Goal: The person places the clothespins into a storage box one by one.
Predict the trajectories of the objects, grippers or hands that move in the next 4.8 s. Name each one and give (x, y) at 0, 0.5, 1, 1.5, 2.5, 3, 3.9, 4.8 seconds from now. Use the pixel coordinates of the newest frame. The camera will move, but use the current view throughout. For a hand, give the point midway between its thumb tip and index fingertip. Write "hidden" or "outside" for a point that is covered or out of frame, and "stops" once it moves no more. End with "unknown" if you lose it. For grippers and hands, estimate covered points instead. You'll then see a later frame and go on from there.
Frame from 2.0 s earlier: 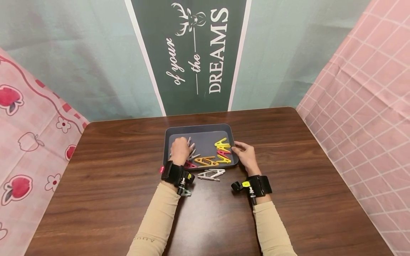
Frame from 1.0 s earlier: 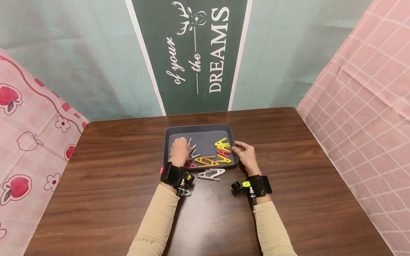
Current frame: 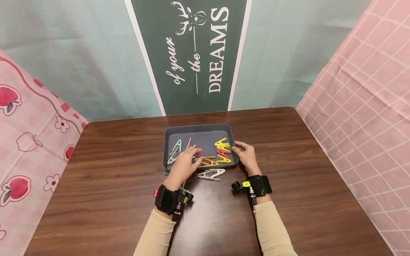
light gray clothespin: (206, 175) (206, 175) (206, 175) (211, 178) (211, 180) stops
left hand: (206, 156) (215, 167) (216, 176) (214, 180) (210, 183) (208, 183) (209, 184) (211, 183)

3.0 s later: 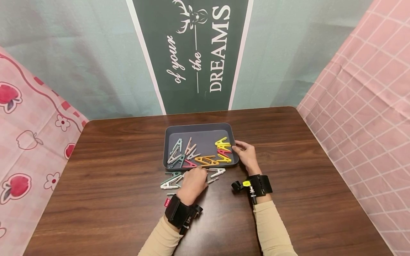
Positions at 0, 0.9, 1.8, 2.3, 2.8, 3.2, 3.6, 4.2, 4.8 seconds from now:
light gray clothespin: (210, 180) (211, 179) (212, 182) (211, 175) (209, 170) (208, 164) (209, 161) (209, 155) (209, 152)
left hand: (208, 182) (209, 183) (212, 183) (213, 177) (212, 170) (212, 164) (212, 160) (212, 155) (212, 150)

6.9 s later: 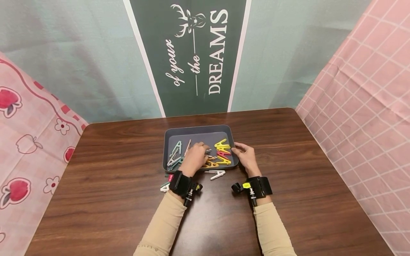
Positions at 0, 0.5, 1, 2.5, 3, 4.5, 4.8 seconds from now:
left hand: (212, 153) (213, 155) (216, 160) (222, 181) (220, 180) stops

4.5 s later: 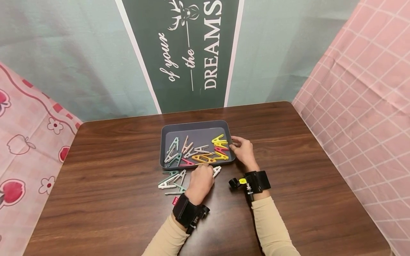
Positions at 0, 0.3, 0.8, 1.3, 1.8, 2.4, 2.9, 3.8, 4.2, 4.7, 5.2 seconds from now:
white clothespin: (216, 171) (216, 171) (217, 171) (215, 167) (211, 161) (209, 152) (207, 147) (205, 142) stops
left hand: (214, 177) (215, 177) (217, 175) (216, 170) (211, 164) (208, 154) (206, 148) (205, 142) stops

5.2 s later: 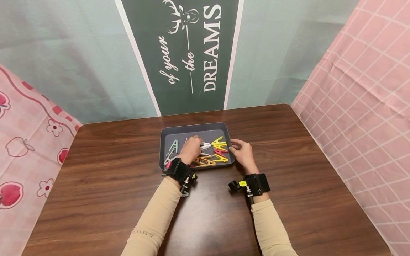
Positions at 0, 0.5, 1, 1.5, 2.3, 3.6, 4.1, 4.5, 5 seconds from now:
left hand: (204, 145) (206, 143) (204, 147) (199, 151) (170, 152) (168, 178) (168, 188) (167, 190) (165, 191)

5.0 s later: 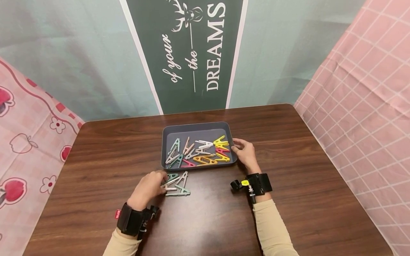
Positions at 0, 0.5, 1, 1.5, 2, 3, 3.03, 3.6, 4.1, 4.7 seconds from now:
dark teal clothespin: (172, 176) (170, 177) (168, 178) (167, 177) (167, 178) (168, 172) (168, 172) (169, 160) (168, 154) (166, 143)
left hand: (167, 189) (165, 186) (162, 185) (163, 181) (162, 183) (165, 178) (165, 177) (167, 164) (168, 159) (166, 147)

